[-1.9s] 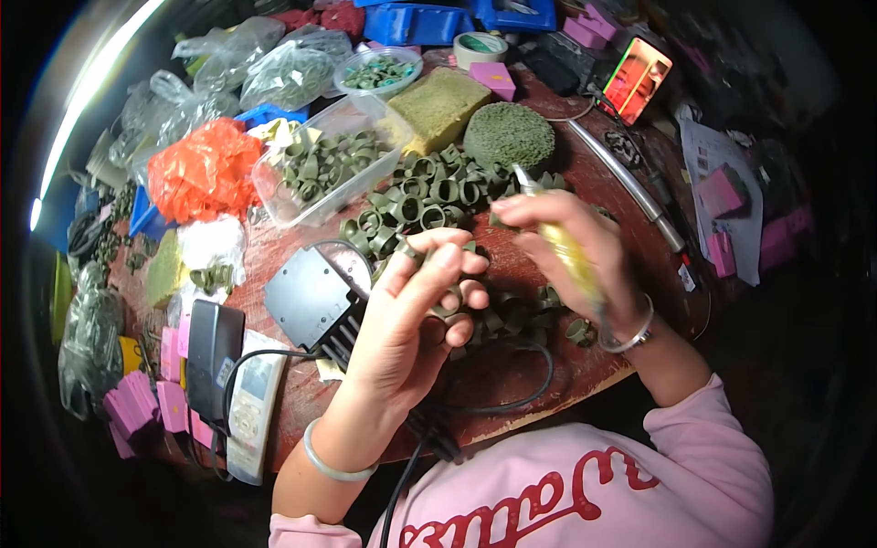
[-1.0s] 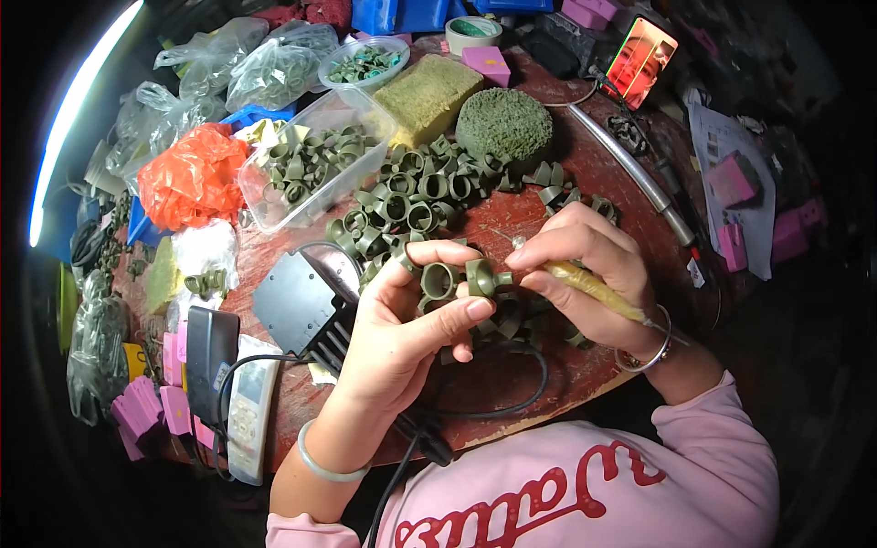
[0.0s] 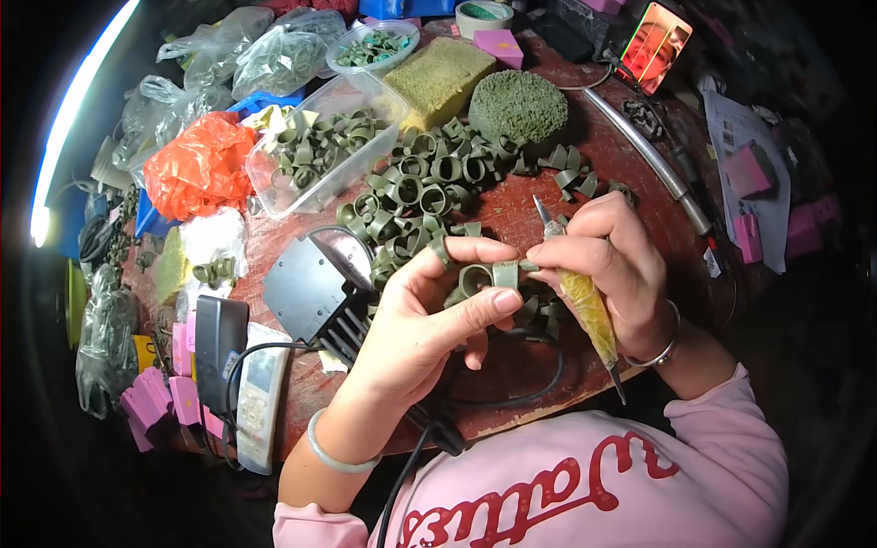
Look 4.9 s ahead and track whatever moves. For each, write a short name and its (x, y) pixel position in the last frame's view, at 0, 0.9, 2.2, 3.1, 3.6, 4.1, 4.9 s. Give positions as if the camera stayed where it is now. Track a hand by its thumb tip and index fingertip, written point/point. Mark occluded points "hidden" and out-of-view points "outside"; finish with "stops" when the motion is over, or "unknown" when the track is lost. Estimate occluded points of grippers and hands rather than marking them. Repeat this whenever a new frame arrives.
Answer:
yellow-handled carving knife: (584, 301) (584, 304) (637, 289) (608, 285) (599, 279) (595, 272) (609, 240)
bunch of green wax rings: (473, 281) (463, 274) (449, 284) hidden hidden hidden hidden
green wax ring: (507, 275) (503, 275) (460, 247) hidden hidden hidden hidden
left hand: (509, 305)/(503, 254) (509, 304)/(490, 250) (418, 236)/(470, 225) (325, 107)/(304, 116) (474, 293)/(473, 298) (462, 253)/(447, 272) (511, 302)/(493, 247)
right hand: (546, 274)/(539, 248) (541, 279)/(535, 257) (565, 285)/(572, 242) (544, 267)/(552, 237) (551, 304)/(541, 272) (528, 257)/(515, 218) (577, 217)/(518, 202)

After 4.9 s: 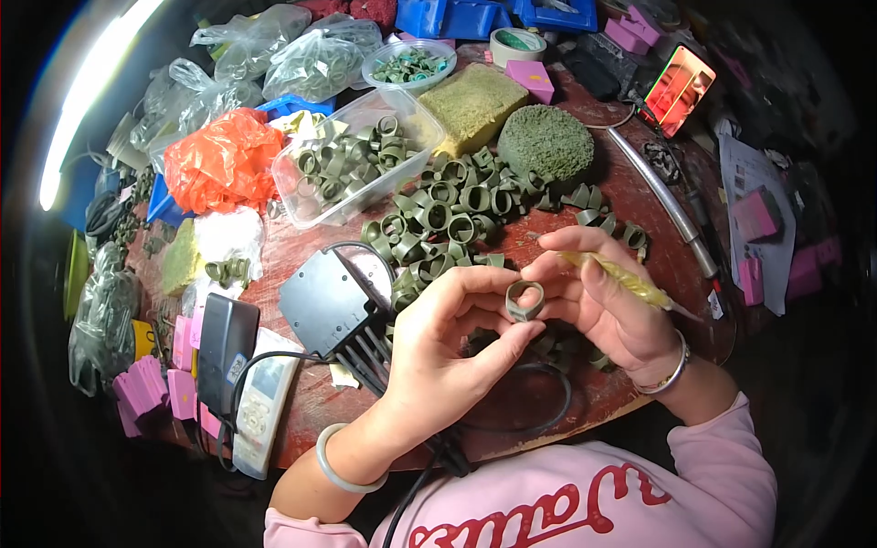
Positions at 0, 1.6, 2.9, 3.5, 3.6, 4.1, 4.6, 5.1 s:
yellow-handled carving knife: (628, 279) (612, 368) (626, 278) (640, 275) (632, 286) (631, 297) (643, 266) (604, 301)
green wax ring: (523, 300) (535, 309) (505, 305) (510, 283) (507, 283) (500, 290) (503, 291) (511, 293)
left hand: (530, 332)/(517, 278) (506, 313)/(530, 277) (479, 274)/(517, 282) (501, 299)/(507, 245) (498, 301)/(502, 252) (503, 321)/(495, 256) (515, 319)/(501, 264) (518, 324)/(508, 269)
right hand: (600, 256)/(545, 236) (552, 372)/(575, 323) (610, 289)/(583, 285) (616, 277)/(593, 257) (613, 281)/(584, 268) (583, 309)/(569, 275) (613, 262)/(580, 248) (560, 293)/(556, 276)

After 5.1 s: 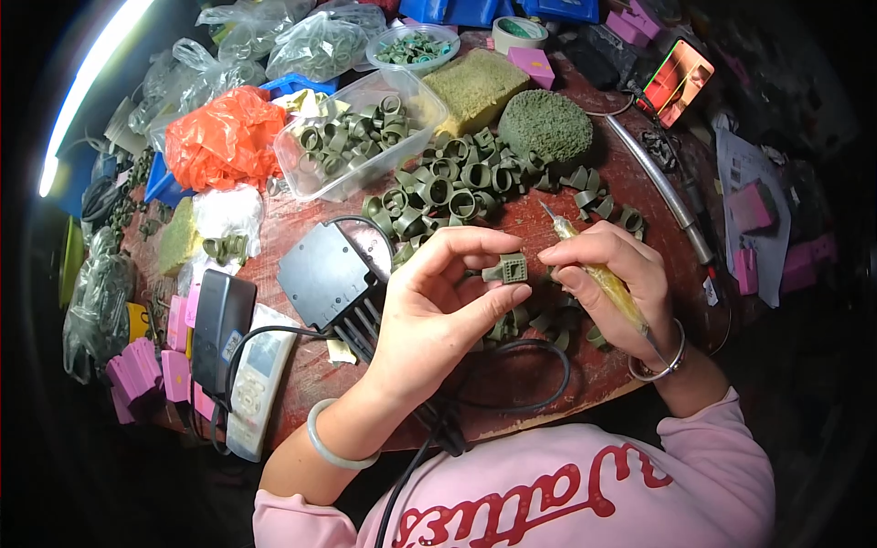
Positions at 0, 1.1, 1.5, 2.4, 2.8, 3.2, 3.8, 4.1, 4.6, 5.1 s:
yellow-handled carving knife: (603, 278) (637, 316) (631, 324) (600, 318) (597, 329) (599, 327) (569, 333) (588, 327) (569, 333) (617, 296)
green wax ring: (511, 269) (517, 288) (508, 281) (516, 293) (514, 291) (483, 289) (491, 321) (501, 312) (518, 298) (535, 283)
left hand: (519, 299)/(509, 245) (526, 314)/(513, 263) (527, 312)/(501, 258) (529, 323)/(531, 267) (521, 322)/(527, 267) (529, 303)/(517, 244) (478, 238)/(538, 261) (519, 285)/(538, 262) (512, 278)/(531, 267) (532, 313)/(529, 258)
right hand: (559, 271)/(556, 252) (568, 314)/(574, 286) (570, 342)/(566, 299) (548, 303)/(556, 281) (544, 305)/(551, 283) (547, 309)/(554, 288) (531, 327)/(524, 306) (547, 305)/(545, 286) (526, 327)/(535, 303) (557, 278)/(565, 276)

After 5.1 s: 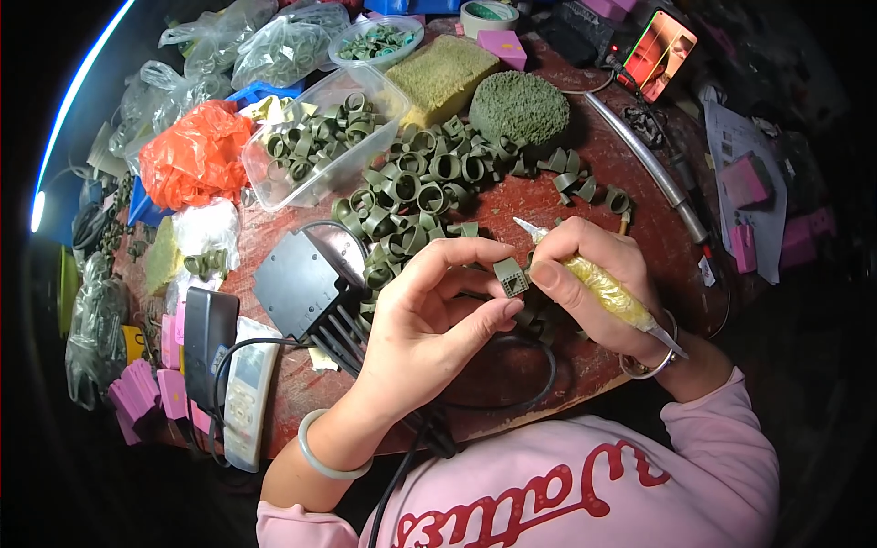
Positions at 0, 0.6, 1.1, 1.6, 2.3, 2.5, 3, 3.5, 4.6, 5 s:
yellow-handled carving knife: (602, 286) (602, 290) (622, 328) (586, 273) (599, 285) (639, 271) (613, 281) stops
green wax ring: (511, 277) (509, 274) (484, 285) (412, 261) (447, 241) (443, 244) (443, 249) hidden (456, 256) (446, 249)
green wax ring: hidden hidden hidden hidden (490, 266) (480, 265) (480, 275) (475, 283) (471, 304) (481, 284)
left hand: (511, 309)/(504, 250) (502, 298)/(495, 258) (505, 318)/(513, 305) (444, 254)/(447, 267) (474, 276)/(491, 236) (458, 265)/(482, 232) (447, 257)/(491, 251) (441, 251)/(501, 266) (448, 262)/(488, 292) (445, 255)/(490, 265)
right hand: (535, 270)/(544, 267) (531, 273)/(542, 268) (561, 377)/(562, 353) (542, 259)/(564, 241) (529, 313)/(560, 265) (625, 312)/(580, 212) (543, 300)/(544, 272) (549, 314)/(548, 284) (547, 316)/(548, 293) (547, 303)/(551, 273)

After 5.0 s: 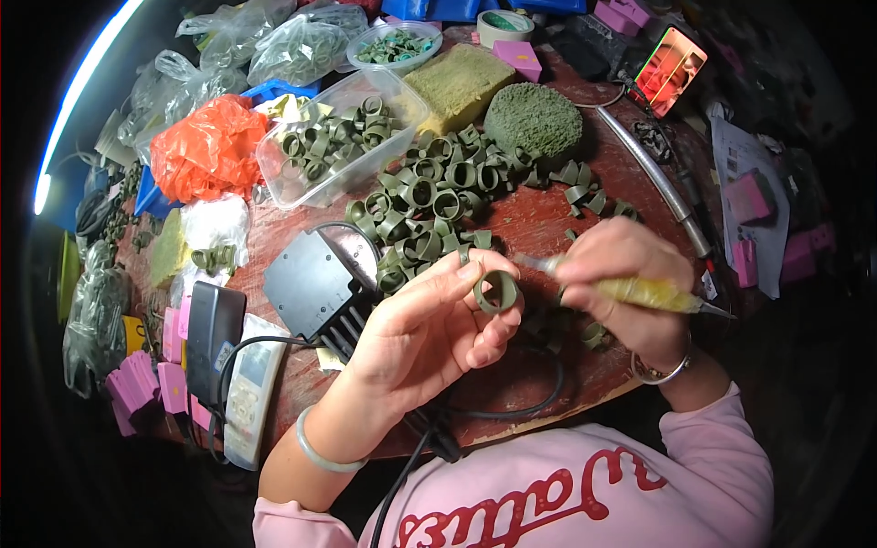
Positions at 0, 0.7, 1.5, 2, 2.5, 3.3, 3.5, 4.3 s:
yellow-handled carving knife: (628, 288) (629, 281) (686, 205) (723, 221) (649, 288) (635, 290) stops
black soldering iron: (691, 193) (691, 193) (692, 192) (692, 193) (594, 262) (581, 270) stops
green wax ring: (463, 255) (433, 239) (458, 263) (450, 254) stops
green wax ring: (496, 290) (479, 252) (495, 284) (485, 275) stops
left hand: (462, 260)/(505, 272) (436, 247)/(476, 222) (468, 284)/(493, 268) (448, 265)/(493, 251) stops
right hand: (559, 311)/(565, 281) (568, 268)/(575, 245) (663, 189)/(680, 181) (700, 178)/(713, 166) (592, 285)/(618, 249) (577, 292)/(602, 257) stops

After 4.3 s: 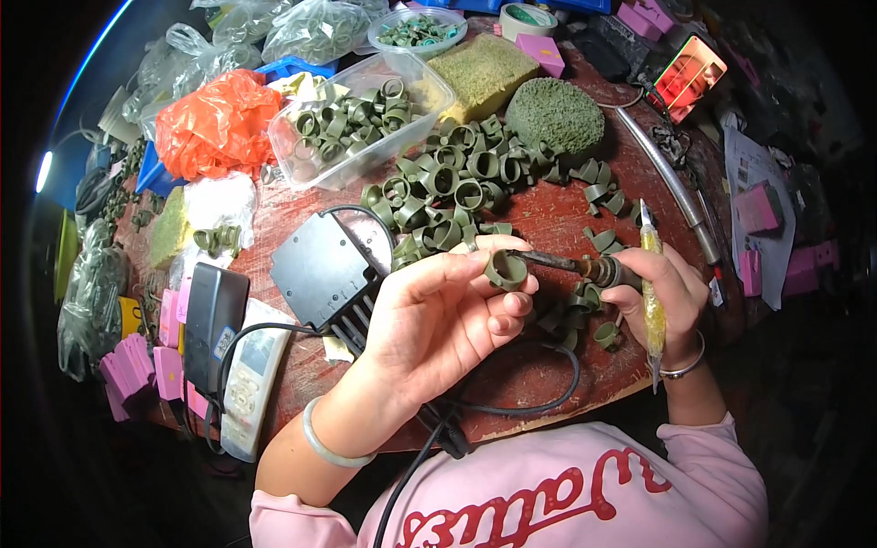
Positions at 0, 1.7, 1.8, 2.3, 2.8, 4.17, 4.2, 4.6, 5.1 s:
yellow-handled carving knife: (652, 293) (653, 294) (655, 294) (668, 249) (664, 289) (677, 278) (683, 270) (718, 226) (709, 253)
black soldering iron: (598, 269) (599, 270) (601, 270) (639, 194) (614, 264) (634, 233) (642, 218) (703, 182) (707, 185)
green wax ring: (471, 245) hidden hidden (472, 245) (473, 244) (479, 248) (475, 249) (462, 240) (448, 240)
green wax ring: (506, 270) hidden hidden (502, 271) (503, 271) (522, 277) (522, 282) (530, 270) (521, 270)
right hand: (595, 291)/(622, 257) (595, 291)/(623, 257) (596, 293)/(624, 258) (642, 214)/(658, 199) (613, 286)/(634, 251) (633, 252)/(659, 229) (641, 240)/(668, 219) (707, 194)/(715, 184) (662, 201)/(671, 166)

